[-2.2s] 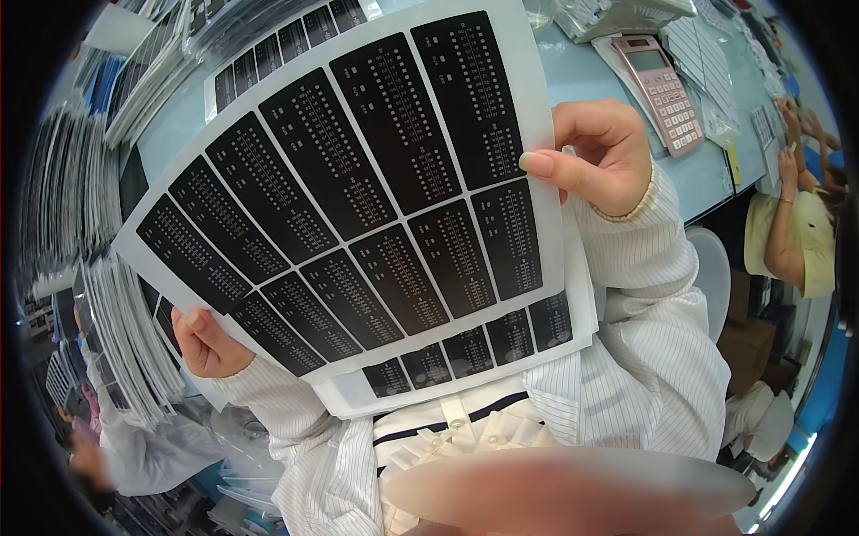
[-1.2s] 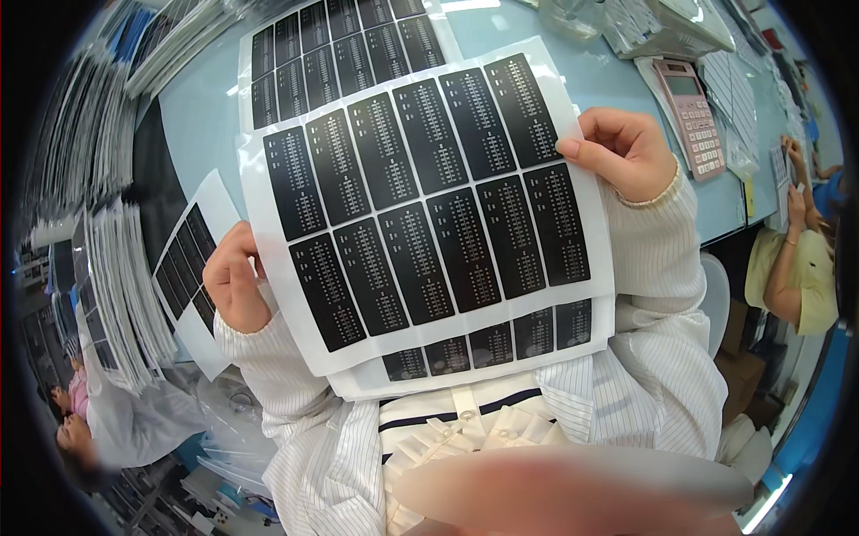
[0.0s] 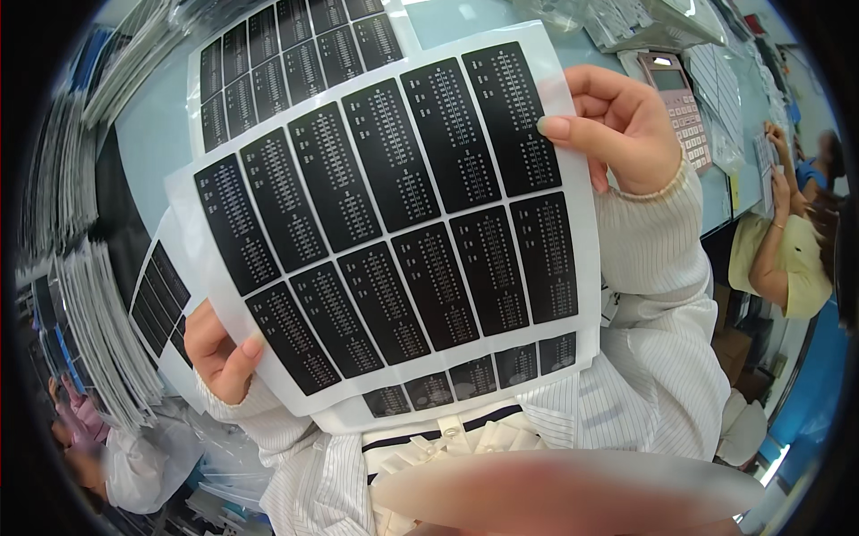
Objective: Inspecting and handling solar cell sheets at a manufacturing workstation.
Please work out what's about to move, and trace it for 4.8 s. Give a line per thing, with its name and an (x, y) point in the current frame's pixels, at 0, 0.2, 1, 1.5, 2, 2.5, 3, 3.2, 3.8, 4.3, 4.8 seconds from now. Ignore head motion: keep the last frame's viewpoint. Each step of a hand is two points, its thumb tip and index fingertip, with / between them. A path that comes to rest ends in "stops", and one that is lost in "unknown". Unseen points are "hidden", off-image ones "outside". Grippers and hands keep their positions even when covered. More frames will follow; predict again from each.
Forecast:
white backing sheet of black printed panels: (387, 236) (388, 240) (378, 240) (392, 244) (397, 232) (414, 253) (365, 210) (389, 174) (392, 182) (380, 220) (351, 232)
black printed panel: (514, 118) (517, 127) (520, 125) (512, 138) (521, 138) (513, 142) (124, 441) (186, 429) hidden hidden hidden
black printed panel: (291, 340) (291, 336) (278, 336) (296, 337) (309, 358) (313, 313) (316, 285) (343, 243) (343, 251) (306, 309) (328, 287)
left hand: (256, 345)/(260, 311) (256, 346)/(257, 314) (235, 343)/(247, 324) (254, 345)/(246, 355) (435, 257)/(423, 99) (538, 206)/(522, 58) (139, 420)/(123, 436) (185, 420)/(191, 444) (192, 379)/(190, 398) (233, 325)/(243, 326) (284, 338)/(294, 343)
right hand: (550, 128)/(537, 104) (555, 133)/(538, 107) (562, 134)/(542, 100) (550, 143)/(524, 105) (558, 152)/(526, 106) (557, 133)/(525, 88) (540, 117)/(512, 81) (558, 102)/(531, 67) (556, 108)/(531, 71) (547, 135)/(525, 93) (566, 110)/(536, 72)

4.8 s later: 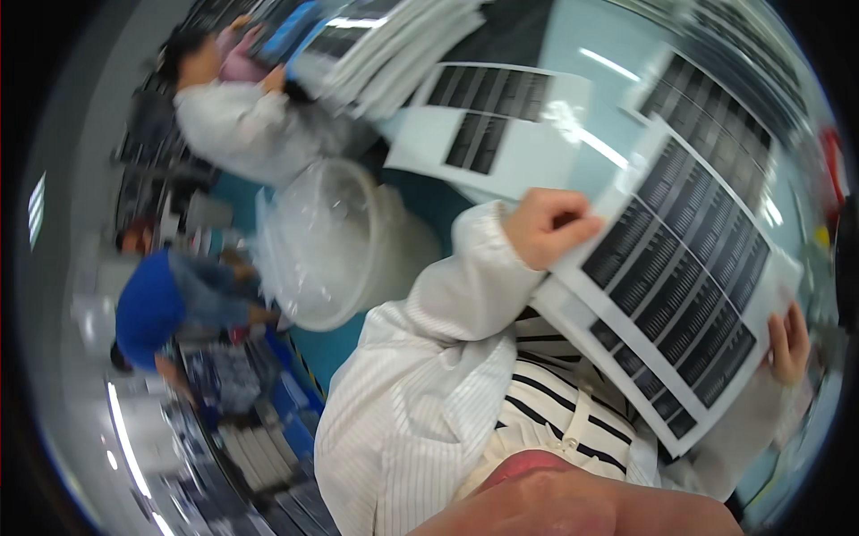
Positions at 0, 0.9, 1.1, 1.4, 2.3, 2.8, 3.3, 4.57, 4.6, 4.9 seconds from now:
white backing sheet of black printed panels: (671, 241) (695, 229) (683, 232) (689, 232) (684, 243) (680, 253) (684, 257) (741, 235) stops
black printed panel: (619, 244) (649, 225) (638, 231) (643, 232) (630, 234) (607, 246) (600, 246) (657, 200) stops
left hand: (594, 226)/(582, 236) (582, 255)/(575, 249) (594, 242)/(582, 231) (623, 213)/(601, 214) (620, 201)/(607, 204) (600, 205)/(579, 208) (596, 195)/(572, 203) (612, 137)/(610, 154) (612, 136)/(610, 152) (604, 128)/(601, 147)
right hand: (776, 321)/(782, 290) (786, 286)/(781, 277) (775, 286)/(770, 280) (770, 291)/(766, 290) (773, 315)/(768, 332) (767, 317)/(761, 333) (766, 319)/(759, 339) (803, 338)/(794, 349) stops

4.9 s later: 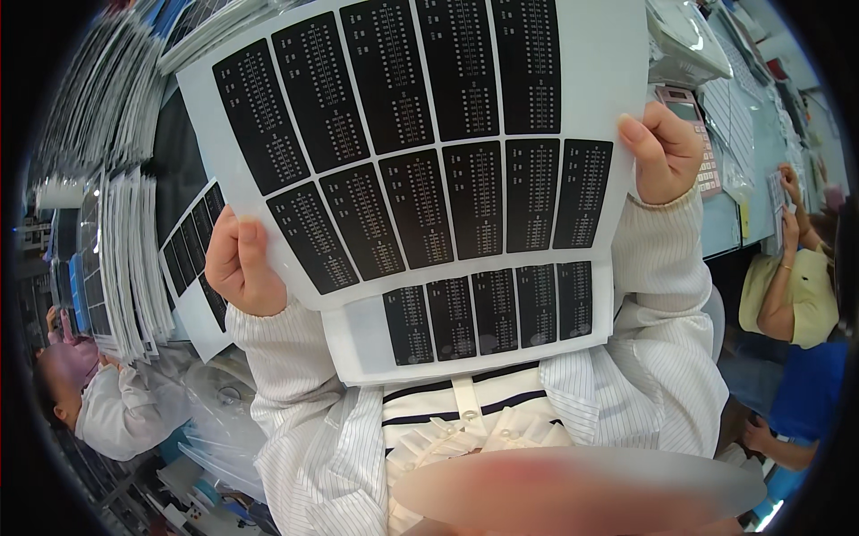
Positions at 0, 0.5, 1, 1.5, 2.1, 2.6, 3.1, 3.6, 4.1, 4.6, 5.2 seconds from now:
white backing sheet of black printed panels: (432, 145) (444, 121) (434, 49) (427, 70) (435, 65) (431, 66) (422, 64) (417, 67) stops
black printed panel: (311, 239) (314, 232) (291, 169) (295, 179) (316, 170) (309, 171) (299, 172) (294, 175) (280, 177) (280, 179) (274, 180)
left hand: (245, 220)/(265, 229) (242, 209)/(251, 222) (225, 146)/(239, 168) (229, 160)/(237, 193) (241, 161)/(245, 189) (235, 163)/(239, 189) (224, 163)/(233, 186) (217, 162)/(231, 185) (211, 161)/(229, 183) (213, 164)/(231, 182) (202, 167)/(226, 185)
right hand: (626, 124)/(628, 141) (643, 106)/(636, 120) (654, 50)/(640, 48) (658, 75)/(646, 68) (671, 73)/(658, 67) (672, 74)/(658, 67) (669, 73)/(653, 67) (667, 74)/(652, 66) (664, 74)/(648, 67) (661, 79)/(646, 69) (655, 82)/(641, 71)

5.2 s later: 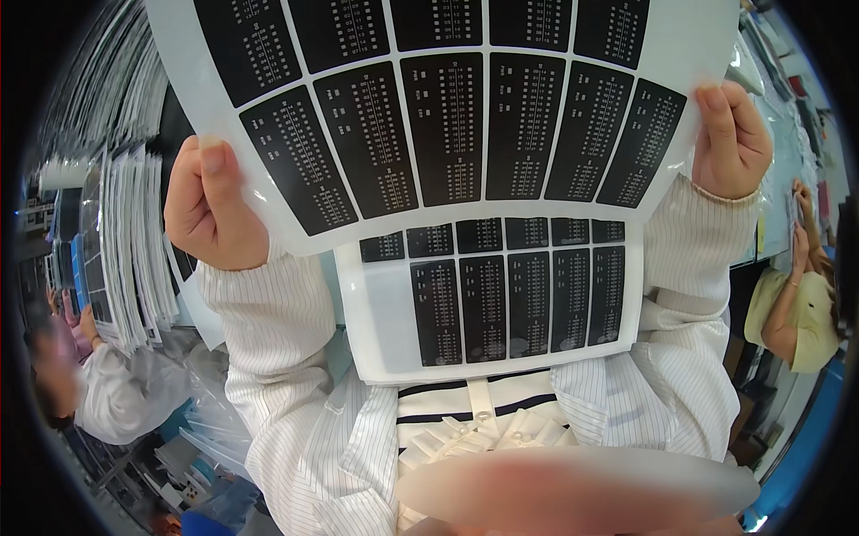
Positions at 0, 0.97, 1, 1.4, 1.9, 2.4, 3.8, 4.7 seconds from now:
white backing sheet of black printed panels: (472, 51) (478, 50) (480, 48) (479, 53) (479, 55) (472, 46) (463, 63) (489, 61)
black printed panel: (298, 163) (300, 160) (301, 158) (307, 161) (310, 167) (314, 156) (335, 166) (361, 160)
left hand: (211, 145)/(238, 166) (213, 143)/(242, 162) (213, 143)/(242, 162) (209, 143)/(240, 167) (203, 151)/(235, 164) (190, 153)/(229, 157) (195, 157)/(229, 160) (193, 150)/(229, 155)
right hand: (710, 96)/(695, 81) (702, 98)/(689, 83) (701, 98)/(688, 84) (706, 100)/(691, 86) (709, 104)/(691, 90) (705, 103)/(687, 91) (690, 111)/(680, 122) (740, 158)/(714, 149)

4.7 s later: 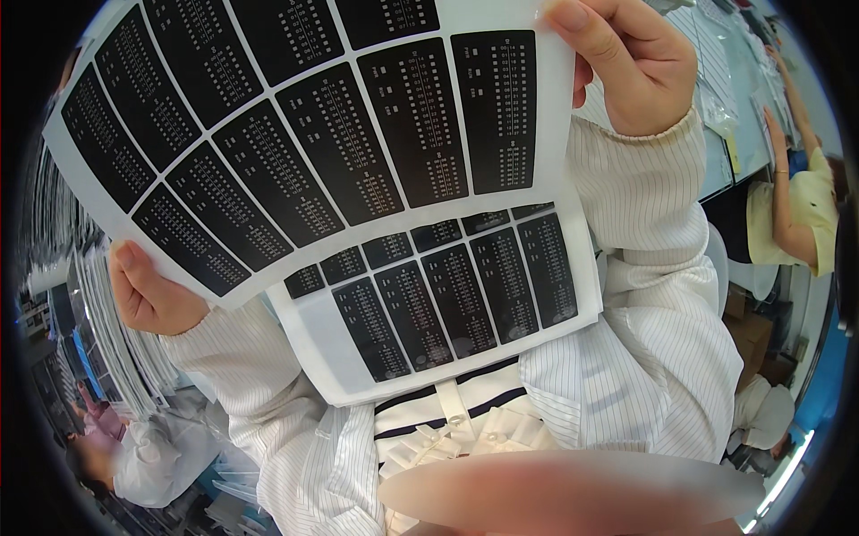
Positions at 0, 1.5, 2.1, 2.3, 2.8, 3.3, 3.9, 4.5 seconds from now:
white backing sheet of black printed panels: (271, 92) (336, 139) (350, 161) (353, 160) (357, 160) (354, 163) (359, 164) (358, 171)
black printed panel: (188, 241) (242, 256) (260, 268) (264, 272) (268, 271) (274, 271) (279, 274) (283, 280)
left hand: (122, 249)/(153, 241) (182, 226)/(199, 227) (211, 236)/(213, 264) (215, 238)/(216, 266) (220, 234)/(224, 261) (229, 239)/(232, 266) stops
right hand: (641, 56)/(602, 58) (507, 49)/(513, 76) (519, 72)/(527, 91) (532, 66)/(541, 89) (535, 67)/(545, 88) (556, 61)/(558, 79) (568, 58)/(575, 77) (569, 54)/(580, 78)

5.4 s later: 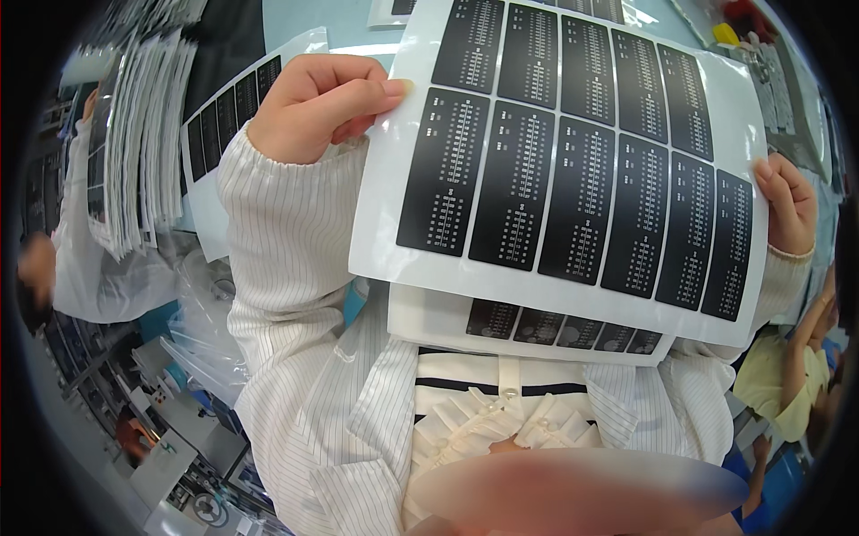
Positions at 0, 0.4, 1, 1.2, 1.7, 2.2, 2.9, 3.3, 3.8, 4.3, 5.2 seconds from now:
white backing sheet of black printed panels: (582, 121) (587, 121) (581, 123) (576, 131) (578, 127) (561, 162) (550, 188) (550, 186) (544, 196) (545, 177) (545, 177)
black printed panel: (443, 172) (455, 170) (450, 178) (447, 184) (443, 180) (437, 216) (440, 253) (435, 252) (313, 326) (242, 217) hidden
left hand: (400, 89)/(387, 121) (408, 94)/(390, 125) (404, 101)/(382, 135) (402, 103)/(376, 141) (396, 95)/(369, 136) (386, 149)/(354, 176) (437, 316)/(461, 227) (434, 311)/(448, 240) (250, 322)/(272, 296) (226, 223)/(231, 216) (220, 239)/(256, 212)
right hand: (764, 166)/(757, 184) (763, 165)/(758, 185) (756, 165)/(756, 186) (750, 170)/(755, 195) (751, 165)/(754, 188) (732, 203)/(740, 224) (694, 225)/(712, 238) (688, 225)/(707, 234) (696, 235)/(715, 220) (750, 175)/(749, 184) (668, 127)/(644, 54)

